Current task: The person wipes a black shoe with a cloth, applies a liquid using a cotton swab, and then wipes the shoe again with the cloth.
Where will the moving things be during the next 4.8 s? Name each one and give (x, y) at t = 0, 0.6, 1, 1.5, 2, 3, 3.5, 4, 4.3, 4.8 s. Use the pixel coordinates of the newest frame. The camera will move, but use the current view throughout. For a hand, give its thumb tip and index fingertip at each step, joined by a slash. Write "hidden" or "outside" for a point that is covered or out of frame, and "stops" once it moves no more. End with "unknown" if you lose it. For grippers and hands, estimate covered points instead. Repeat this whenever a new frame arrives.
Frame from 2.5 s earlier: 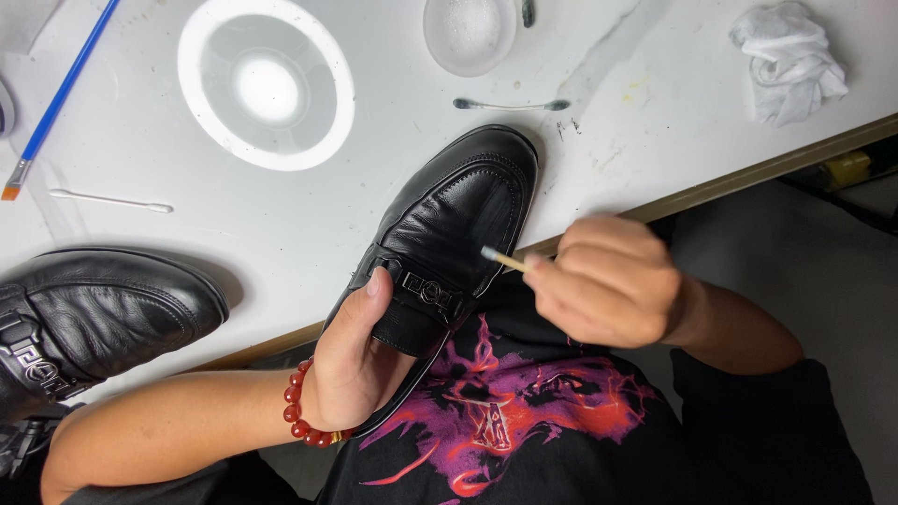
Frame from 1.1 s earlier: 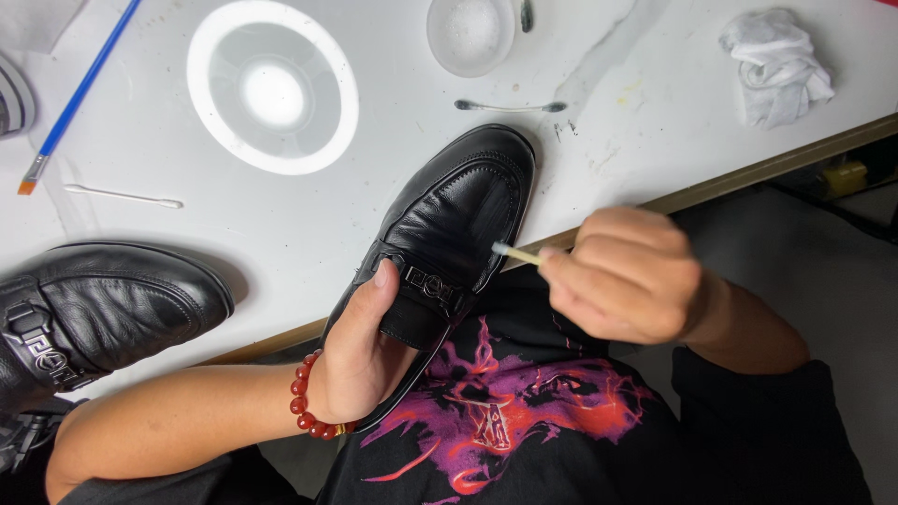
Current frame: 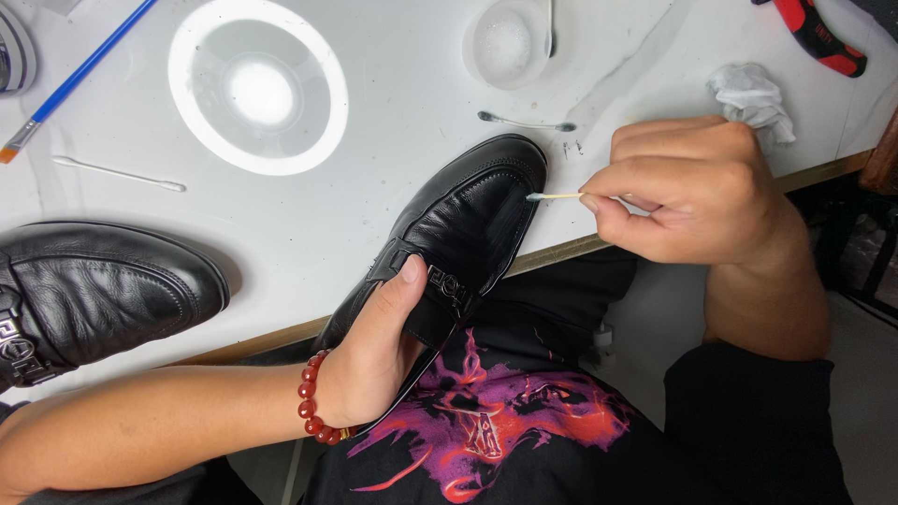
black leather loafer with metal buckle: (432, 274) (430, 280) (438, 279) (436, 280) (436, 291) (441, 273) (437, 263) (436, 275) (442, 279) (443, 279)
wooden cotton swab with darkened tip: (565, 196) (554, 180) (561, 184) (552, 184) (554, 186) (515, 207) (535, 201) (515, 229) (526, 233) (554, 230)
left hand: (409, 255)/(487, 252) (413, 263)/(485, 257) (413, 265)/(490, 278) (397, 287)/(484, 266) (176, 389)/(194, 410) (389, 276)/(426, 247) (393, 262)/(416, 230) (409, 269)/(421, 238) (422, 270)/(427, 232) (422, 273)/(426, 238)
right hand: (591, 186)/(596, 190) (588, 164)/(587, 172) (593, 168)/(595, 175) (584, 183)/(586, 186) (579, 191)/(585, 198) (535, 207)/(533, 197) (558, 198)/(557, 199) (538, 232)/(538, 229) (550, 243)/(555, 232) (564, 238)/(578, 244)

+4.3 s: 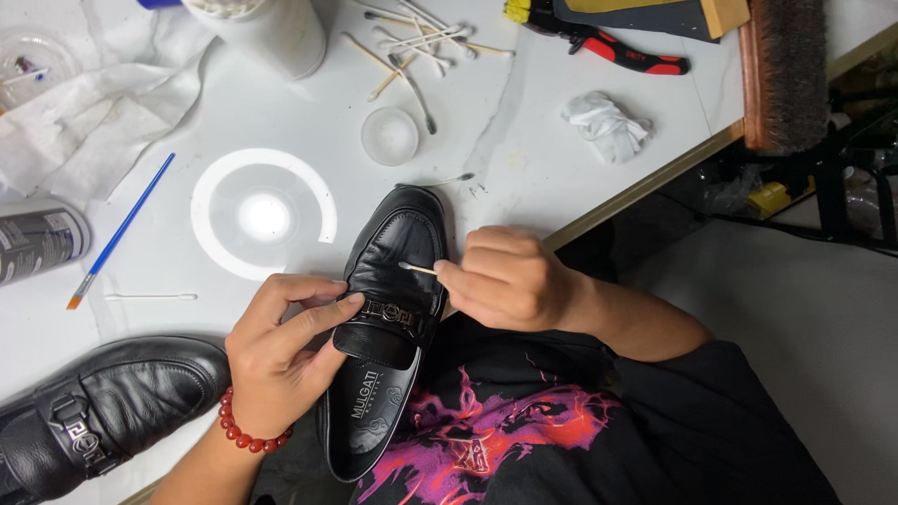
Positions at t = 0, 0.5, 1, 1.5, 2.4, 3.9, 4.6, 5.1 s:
wooden cotton swab with darkened tip: (428, 272) (444, 264) (448, 245) (440, 243) (412, 263) (421, 282) (445, 263) (445, 279)
left hand: (360, 320)/(353, 290) (364, 323)/(357, 296) (351, 336)/(368, 303) (351, 342)/(363, 314) (349, 335)/(359, 306) (339, 331)/(358, 305) (333, 335)/(356, 302) (331, 334)/(356, 300)
right hand: (453, 275)/(444, 265) (458, 268)/(463, 269) (463, 244)/(461, 245) (454, 240)/(449, 241) (427, 264)/(421, 261) (441, 280)/(431, 279) (458, 256)/(453, 256) (459, 271)/(455, 272)

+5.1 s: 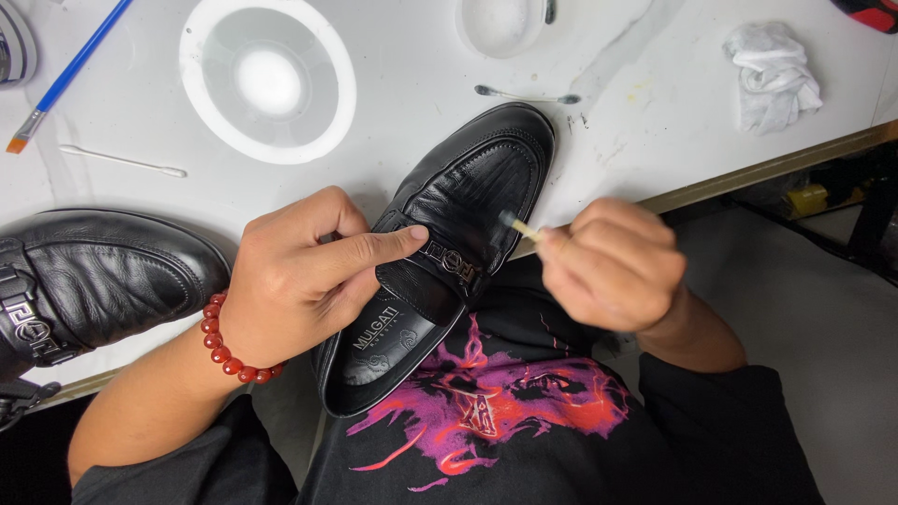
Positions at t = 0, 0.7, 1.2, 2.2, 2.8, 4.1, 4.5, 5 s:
black leather loafer with metal buckle: (441, 258) (438, 260) (441, 262) (438, 264) (438, 264) (427, 272) stops
wooden cotton swab with darkened tip: (530, 233) (556, 182) (532, 219) (522, 235) (540, 189) (485, 210) (474, 231) (544, 175)
left hand: (371, 261)/(419, 232) (375, 261)/(416, 233) (386, 261)/(421, 235) (421, 311)/(424, 297) (433, 303)/(404, 305) (423, 302)/(409, 295) stops
right hand: (548, 226)/(551, 229) (574, 181)/(579, 183) (550, 222)/(549, 215) (544, 233)/(547, 232) (566, 183)/(567, 195) (499, 219)/(494, 208) (489, 243)/(483, 233) (566, 176)/(565, 179)

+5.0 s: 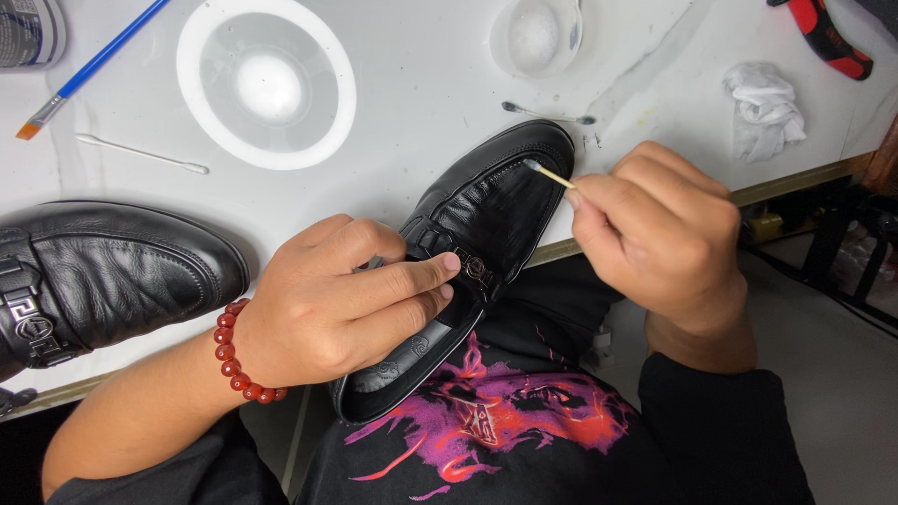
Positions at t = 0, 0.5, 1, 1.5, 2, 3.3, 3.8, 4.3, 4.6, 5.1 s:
black leather loafer with metal buckle: (453, 267) (448, 269) (444, 273) (440, 273) (452, 272) (460, 279) (462, 286) (438, 279) (432, 269) (438, 281)
wooden cotton swab with darkened tip: (560, 181) (566, 165) (580, 172) (568, 160) (557, 178) (640, 134) (631, 128) stops
small crumpled white cloth: (763, 109) (763, 109) (763, 109) (763, 109) (763, 109) (763, 109) (773, 121) (476, 186) (465, 210) (513, 256)
left hand: (447, 297)/(429, 288) (445, 295)/(431, 281) (443, 298)/(424, 291) (443, 295)/(418, 294) (444, 293)/(426, 293) (433, 299)/(437, 294) (431, 304)/(438, 295) (430, 294)/(463, 277) (430, 290)/(454, 269) (442, 289)/(444, 289)
right hand: (582, 183)/(584, 185) (586, 164)/(587, 155) (588, 165)/(595, 161) (583, 162)/(593, 157) (574, 177)/(583, 172) (657, 149)/(672, 143) (773, 114)/(795, 92) (511, 190)/(491, 173) (481, 214)/(476, 201) (539, 254)/(522, 249)

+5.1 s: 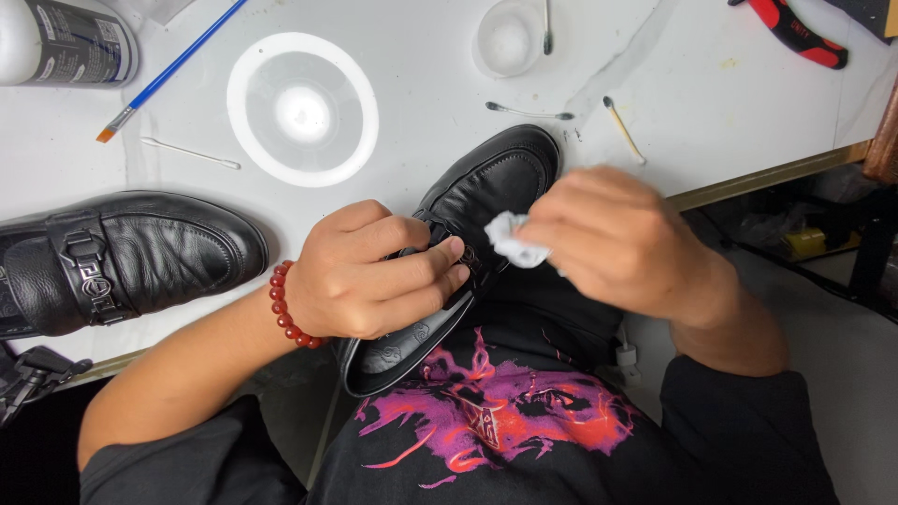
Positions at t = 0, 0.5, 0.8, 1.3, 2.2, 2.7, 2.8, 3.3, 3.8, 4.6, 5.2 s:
black leather loafer with metal buckle: (448, 257) (440, 265) (436, 261) (425, 245) (424, 245) (424, 247) (426, 249) (428, 248) (434, 250) stops
small crumpled white cloth: (516, 238) (558, 211) (509, 219) (495, 239) (483, 258) (576, 239) (531, 230) (527, 228) (538, 226) (520, 198) (530, 208)
left hand: (452, 265)/(453, 263) (451, 328)/(425, 301) (430, 269)/(407, 248) (426, 198)/(446, 213) (428, 200)/(444, 215) (429, 205)/(449, 218) (430, 203)/(453, 215) (425, 212)/(450, 213) (428, 217)/(473, 218) (432, 211)/(482, 213) (430, 205)/(476, 208)
right hand: (540, 236)/(522, 229) (590, 206)/(577, 197) (543, 227)/(529, 217) (510, 247)/(513, 240) (484, 265)/(487, 258) (586, 244)/(580, 255) (552, 228)/(534, 222) (538, 236)/(538, 229) (536, 245)/(531, 241) (541, 233)/(538, 226) (552, 252)/(543, 235)

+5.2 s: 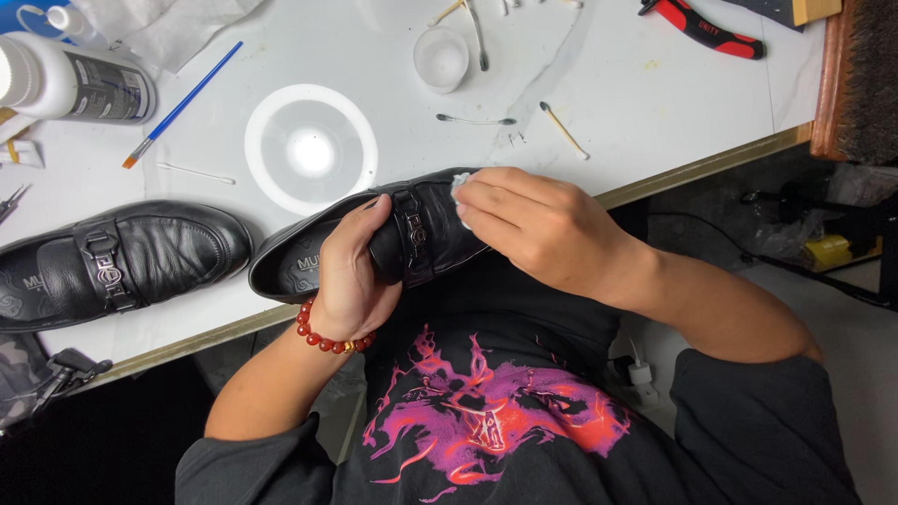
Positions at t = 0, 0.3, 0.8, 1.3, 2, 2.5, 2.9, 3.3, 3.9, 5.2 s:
black leather loafer with metal buckle: (393, 234) (392, 238) (388, 237) (390, 233) (390, 229) (387, 236) (394, 256) (395, 259) (398, 252) (401, 253)
small crumpled white cloth: (463, 189) (471, 196) (459, 236) (438, 252) (460, 197) (500, 257) (494, 217) (438, 224) (472, 207) (442, 283)
left hand: (381, 195)/(421, 197) (381, 198)/(419, 203) (372, 202)/(413, 205) (370, 201)/(406, 205) (381, 232)/(410, 196) (371, 244)/(409, 213) (398, 290)/(399, 269) (404, 293)/(400, 287) (392, 282)/(423, 280) (412, 232)/(438, 220)
right hand: (478, 222)/(466, 205) (485, 227)/(473, 217) (472, 271)/(466, 264) (447, 281)/(446, 268) (479, 218)/(470, 212) (512, 274)/(521, 270) (503, 242)/(490, 231) (454, 242)/(448, 232) (491, 225)/(486, 221) (468, 299)/(450, 291)

